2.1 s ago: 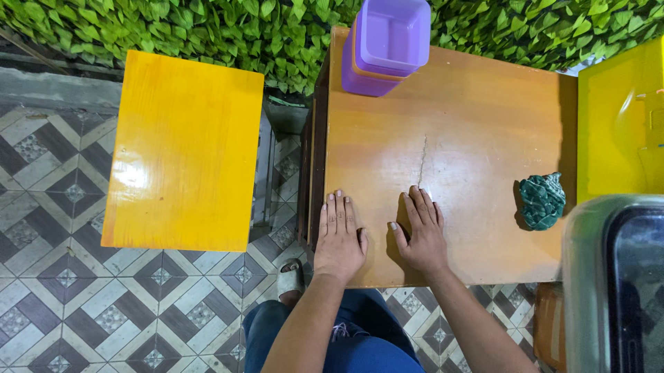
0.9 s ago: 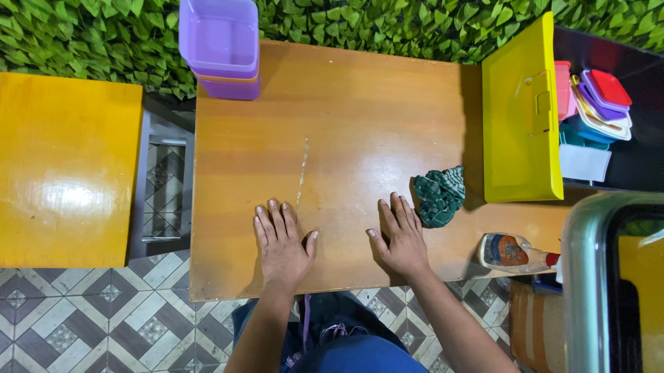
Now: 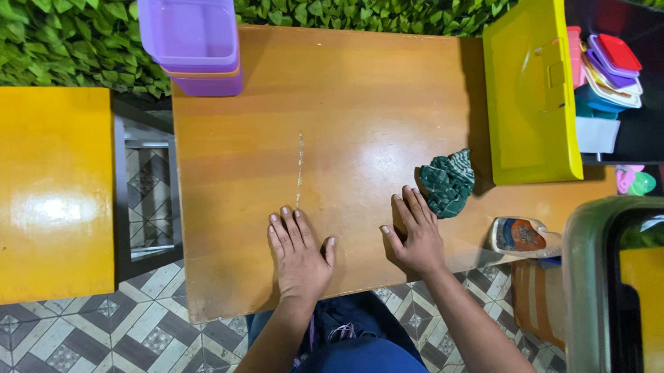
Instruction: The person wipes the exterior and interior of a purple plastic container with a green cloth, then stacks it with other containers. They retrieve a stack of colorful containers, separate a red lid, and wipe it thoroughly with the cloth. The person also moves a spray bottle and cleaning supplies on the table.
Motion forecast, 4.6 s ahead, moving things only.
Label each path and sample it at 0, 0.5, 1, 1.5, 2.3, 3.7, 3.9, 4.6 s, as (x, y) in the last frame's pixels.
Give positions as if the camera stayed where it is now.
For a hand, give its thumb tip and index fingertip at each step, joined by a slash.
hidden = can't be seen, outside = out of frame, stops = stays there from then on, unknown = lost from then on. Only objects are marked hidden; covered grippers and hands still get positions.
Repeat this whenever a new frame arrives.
clear spray bottle with white and red trigger: (526, 237) (526, 237) (526, 237) (526, 237) (516, 190) (558, 189) stops
left hand: (331, 238)/(294, 212) (338, 241)/(303, 215) (407, 246)/(378, 218) (468, 239)/(448, 210) (473, 212)/(466, 184) (513, 242)/(491, 222) (528, 244)/(507, 224) (550, 239)/(535, 214)
right hand: (385, 226)/(396, 194) (402, 233)/(412, 204) (479, 276)/(484, 254) (518, 254)/(543, 245) (496, 201)/(513, 186) (581, 223)/(607, 195) (585, 223)/(610, 196) (594, 223)/(619, 197)

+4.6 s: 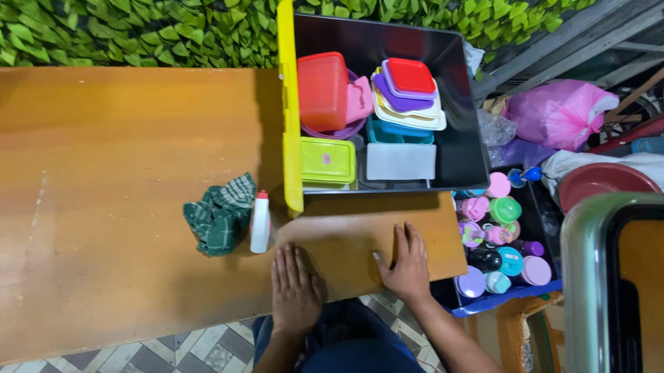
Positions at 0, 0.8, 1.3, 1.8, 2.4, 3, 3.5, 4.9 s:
stack of purple, yellow and white lids: (408, 98) (408, 98) (408, 98) (408, 98) (408, 96) (409, 103) (391, 122) (406, 127)
red square lid: (411, 76) (411, 76) (411, 76) (411, 76) (415, 75) (416, 84) (398, 104) (418, 112)
left hand: (314, 276)/(294, 248) (392, 238)/(369, 209) (377, 155)/(369, 135) (380, 138)/(371, 122) (377, 122)/(378, 130) (378, 128)/(378, 138) (366, 148)/(359, 149) (408, 113)/(379, 111)
right hand: (378, 254)/(400, 224) (422, 213)/(455, 178) (431, 147)/(464, 117) (418, 138)/(448, 114) (424, 130)/(446, 114) (430, 134)/(441, 124) (423, 146)/(433, 140) (431, 130)/(423, 127)

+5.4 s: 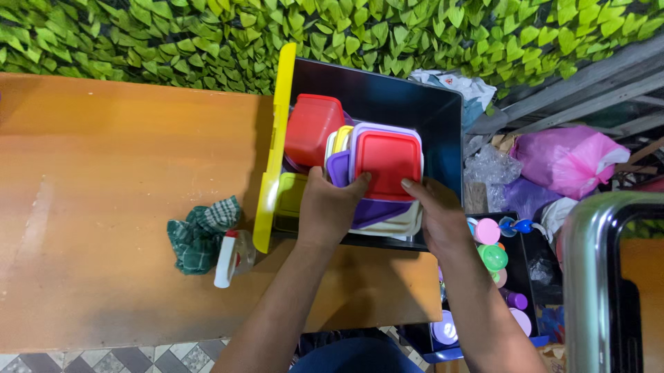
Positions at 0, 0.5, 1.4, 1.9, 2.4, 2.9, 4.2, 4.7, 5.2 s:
stack of purple, yellow and white lids: (375, 183) (315, 188) (138, 247) (99, 267) (37, 264) outside (88, 249) (78, 256) (90, 181)
red square lid: (388, 166) (331, 168) (163, 219) (127, 238) (72, 237) (22, 239) (105, 238) (98, 246) (112, 172)
left hand: (368, 175)/(340, 178) (305, 180)/(285, 180) (126, 242)/(111, 240) (80, 268)/(23, 233) (19, 268)/outside outside (108, 252)/(73, 230) (98, 295)/(71, 251) (115, 221)/(81, 181)
right hand: (410, 183)/(402, 180) (365, 183)/(356, 179) (198, 227)/(216, 218) (158, 243)/(204, 200) (114, 244)/(150, 205) (67, 247)/(113, 207) (137, 248)/(162, 230) (118, 294)/(157, 261) (130, 220)/(164, 190)

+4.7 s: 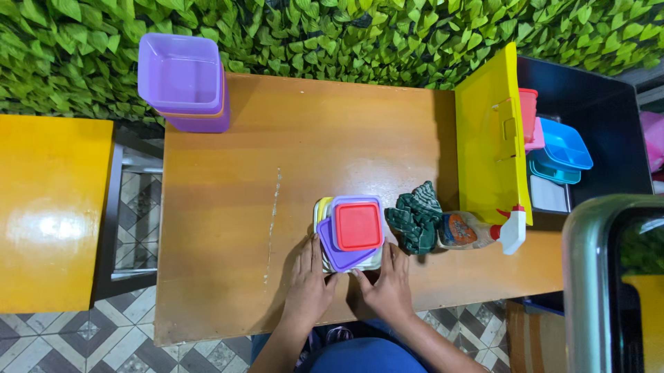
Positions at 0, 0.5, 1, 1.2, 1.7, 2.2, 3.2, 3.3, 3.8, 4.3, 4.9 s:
stack of purple, yellow and white lids: (349, 235) (342, 171) (354, 153) (368, 150) (387, 146) (392, 146) (398, 146) stops
red square lid: (358, 226) (350, 164) (363, 146) (376, 145) (394, 142) (401, 142) (401, 141) (400, 141) (403, 140) (375, 141) (335, 176)
left hand: (340, 272)/(312, 232) (338, 204)/(310, 166) (351, 182)/(327, 140) (362, 178)/(342, 136) (385, 174)/(367, 135) (382, 174)/(369, 134) (395, 162)/(380, 138) (396, 161)/(382, 139) (404, 159)/(382, 141) (376, 166)/(351, 143) (331, 205)/(306, 185)
right hand: (354, 271)/(387, 239) (349, 203)/(382, 174) (364, 183)/(395, 154) (377, 180)/(408, 154) (396, 174)/(428, 152) (397, 169)/(433, 151) (415, 147)/(426, 147) (415, 147)/(426, 146) (416, 145)/(431, 144) (387, 154)/(398, 148) (342, 190)/(356, 183)

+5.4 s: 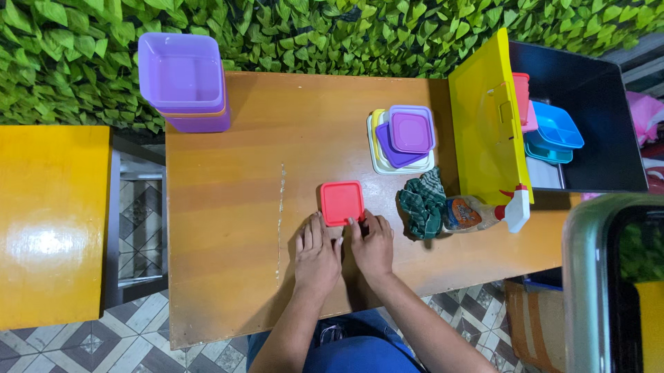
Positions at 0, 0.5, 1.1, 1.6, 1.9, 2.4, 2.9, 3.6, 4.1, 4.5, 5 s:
clear spray bottle with white and red trigger: (475, 213) (475, 213) (475, 213) (475, 213) (475, 213) (475, 213) (475, 213) (486, 213) (487, 243) (482, 263) (427, 280)
red square lid: (342, 203) (342, 223) (342, 224) (342, 218) stops
left hand: (339, 240)/(318, 216) (339, 256)/(318, 228) (340, 258)/(324, 228) (342, 264)/(325, 234) (343, 268)/(316, 242) (388, 291)/(358, 270) (446, 266)/(423, 236) (451, 237)/(430, 213) (438, 255)/(426, 235) (422, 270)/(409, 245) (350, 278)/(328, 251)
right hand: (352, 222)/(364, 212) (353, 241)/(366, 228) (352, 243)/(366, 230) (359, 254)/(370, 235) (376, 272)/(384, 247) (431, 276)/(443, 257) (480, 238)/(505, 221) (494, 212)/(501, 207) (495, 239)/(507, 231) (493, 256)/(503, 231) (423, 279)/(432, 250)

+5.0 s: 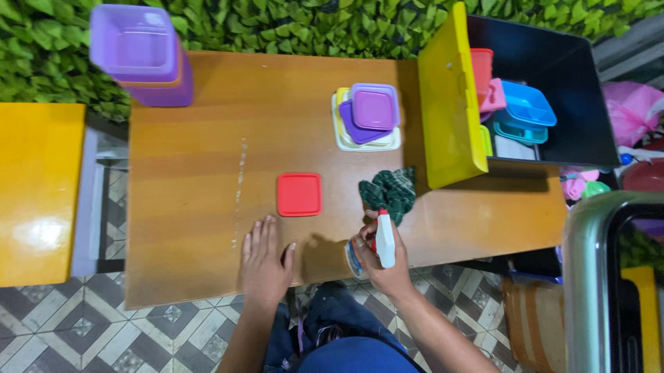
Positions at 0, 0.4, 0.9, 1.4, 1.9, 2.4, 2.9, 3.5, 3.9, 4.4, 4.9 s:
clear spray bottle with white and red trigger: (370, 249) (347, 260) (344, 259) (329, 238) (347, 239) (417, 241) (450, 229) (446, 226) (447, 227) (448, 219) (445, 209)
left hand: (294, 246)/(271, 218) (285, 233)/(266, 204) (289, 232)/(274, 202) (288, 231)/(272, 202) (290, 232)/(274, 201) (313, 243)/(287, 216) (369, 250)/(350, 222) (381, 247)/(365, 216) stops
right hand: (359, 243)/(368, 216) (328, 242)/(329, 226) (320, 235)/(320, 224) (317, 228)/(320, 216) (343, 233)/(344, 214) (422, 234)/(433, 208) (459, 222)/(472, 199) (447, 235)/(476, 216) (412, 257)/(420, 252) (430, 238)/(439, 233) (405, 251)/(418, 239)

